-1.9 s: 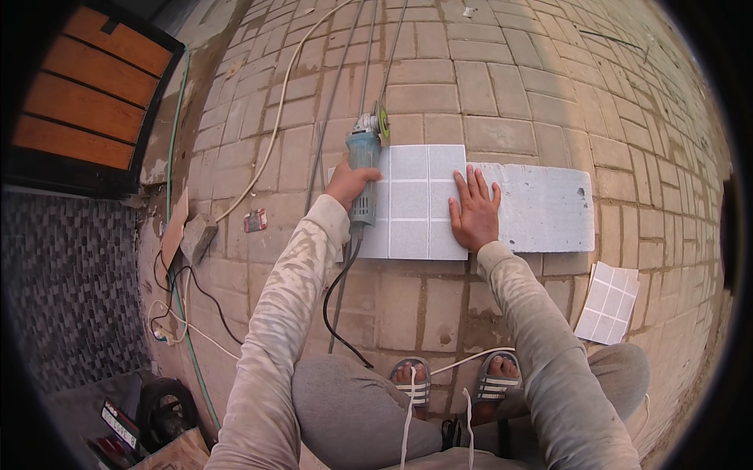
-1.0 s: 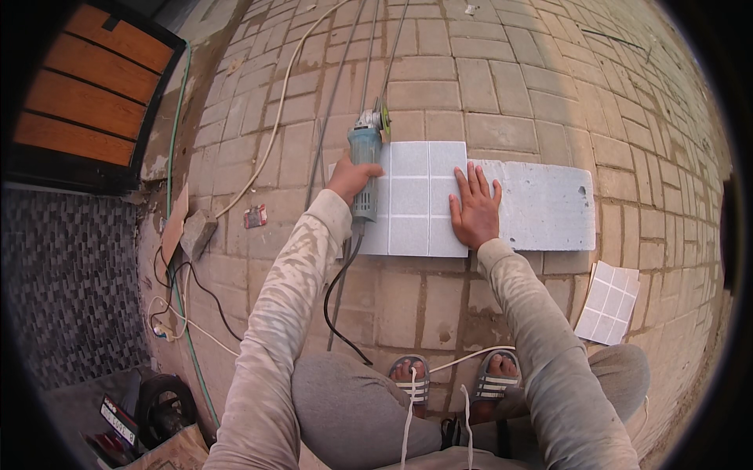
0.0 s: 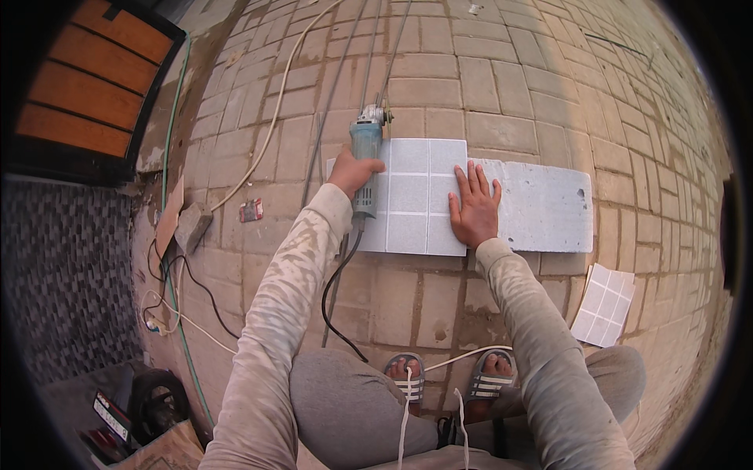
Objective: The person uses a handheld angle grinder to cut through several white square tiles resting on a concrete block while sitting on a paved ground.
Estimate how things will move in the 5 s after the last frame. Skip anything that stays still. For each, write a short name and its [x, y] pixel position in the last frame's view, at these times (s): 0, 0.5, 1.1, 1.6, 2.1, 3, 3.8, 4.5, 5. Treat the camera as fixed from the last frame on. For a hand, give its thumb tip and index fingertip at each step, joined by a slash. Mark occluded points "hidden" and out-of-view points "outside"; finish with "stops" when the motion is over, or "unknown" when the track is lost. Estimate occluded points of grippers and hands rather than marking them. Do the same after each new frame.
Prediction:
teal angle grinder with green disc: [367, 156] [368, 158] [368, 160] [368, 161] [367, 162] [369, 167] [367, 171] stops
left hand: [379, 166]/[369, 156] [381, 168]/[369, 157] [380, 171]/[368, 158] [382, 172]/[370, 160] [381, 175]/[366, 163] [379, 181]/[365, 163] [378, 186]/[362, 167] stops

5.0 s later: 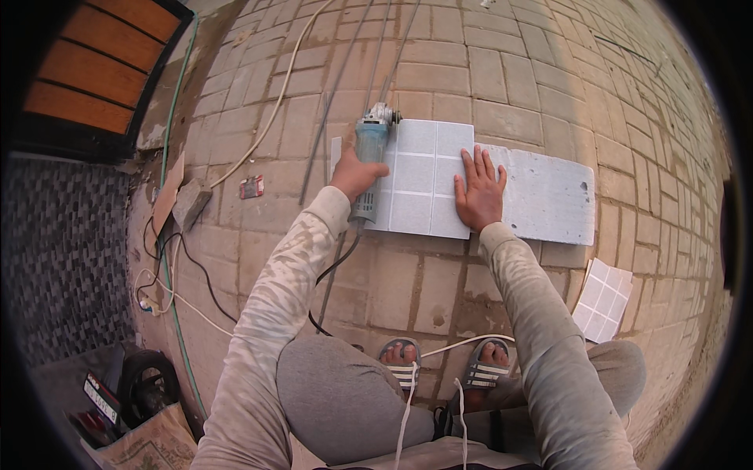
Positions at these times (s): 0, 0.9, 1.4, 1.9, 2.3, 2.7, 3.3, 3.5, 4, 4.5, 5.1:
teal angle grinder with green disc: [371, 156] [372, 160] [371, 162] [370, 165] [371, 167] [370, 168] [370, 171] [369, 172] [369, 175] stops
left hand: [382, 171]/[368, 153] [384, 175]/[370, 158] [384, 178]/[370, 163] [380, 182]/[368, 166] [380, 183]/[369, 168] [383, 184]/[370, 169] [380, 187]/[369, 172] [380, 189]/[369, 175] [380, 192]/[369, 176] [381, 195]/[369, 178] [380, 198]/[368, 181]

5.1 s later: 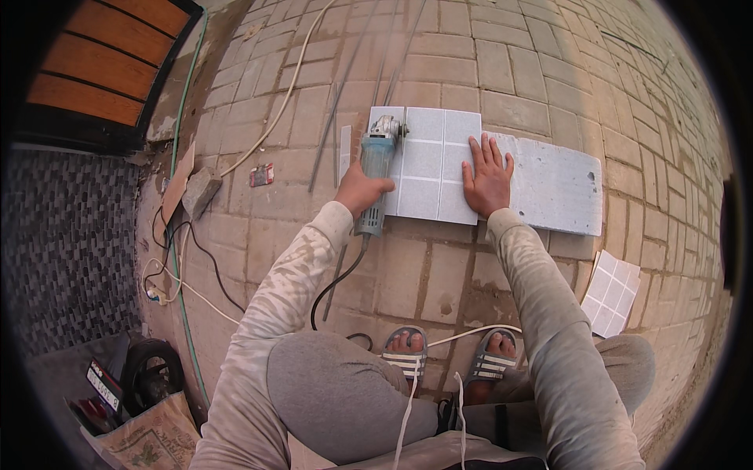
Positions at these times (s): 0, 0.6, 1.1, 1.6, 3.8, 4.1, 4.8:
teal angle grinder with green disc: [376, 168] [375, 174] [375, 176] [374, 180] [369, 200] [369, 202] [368, 209]
left hand: [388, 185]/[376, 170] [388, 191]/[377, 174] [387, 193]/[375, 177] [386, 197]/[375, 181] [386, 218]/[374, 201] [384, 222]/[372, 205] [383, 229]/[371, 212]

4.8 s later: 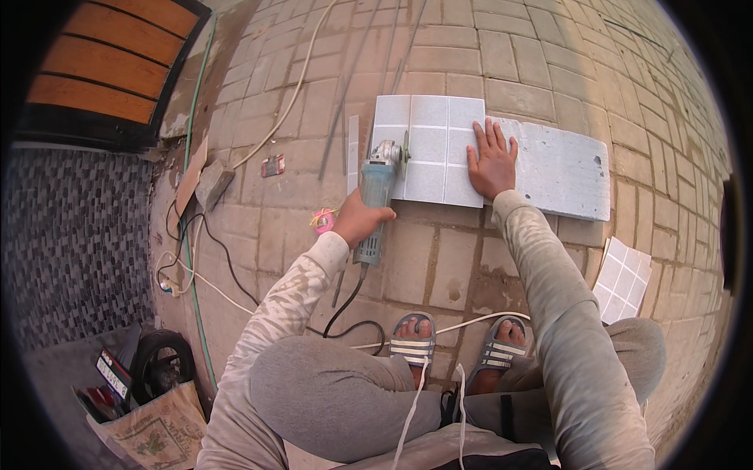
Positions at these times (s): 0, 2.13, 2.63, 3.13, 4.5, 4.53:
teal angle grinder with green disc: [376, 195] [375, 213] [373, 215] [373, 216] [359, 238] [357, 237]
left hand: [391, 214]/[380, 198] [389, 232]/[377, 215] [388, 235]/[377, 216] [388, 236]/[378, 215] [373, 261]/[364, 239] [370, 260]/[362, 238]

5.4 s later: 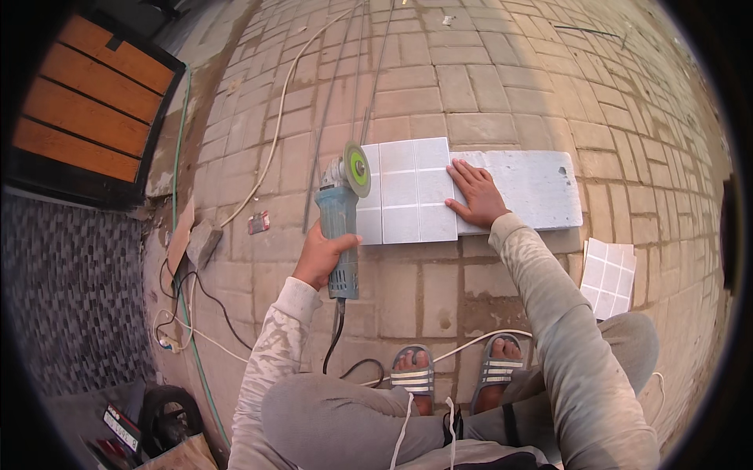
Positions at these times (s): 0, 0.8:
teal angle grinder with green disc: [339, 219] [336, 177]
left hand: [360, 238]/[350, 223] [356, 192]/[344, 188]
right hand: [451, 196]/[452, 165] [437, 205]/[441, 172]

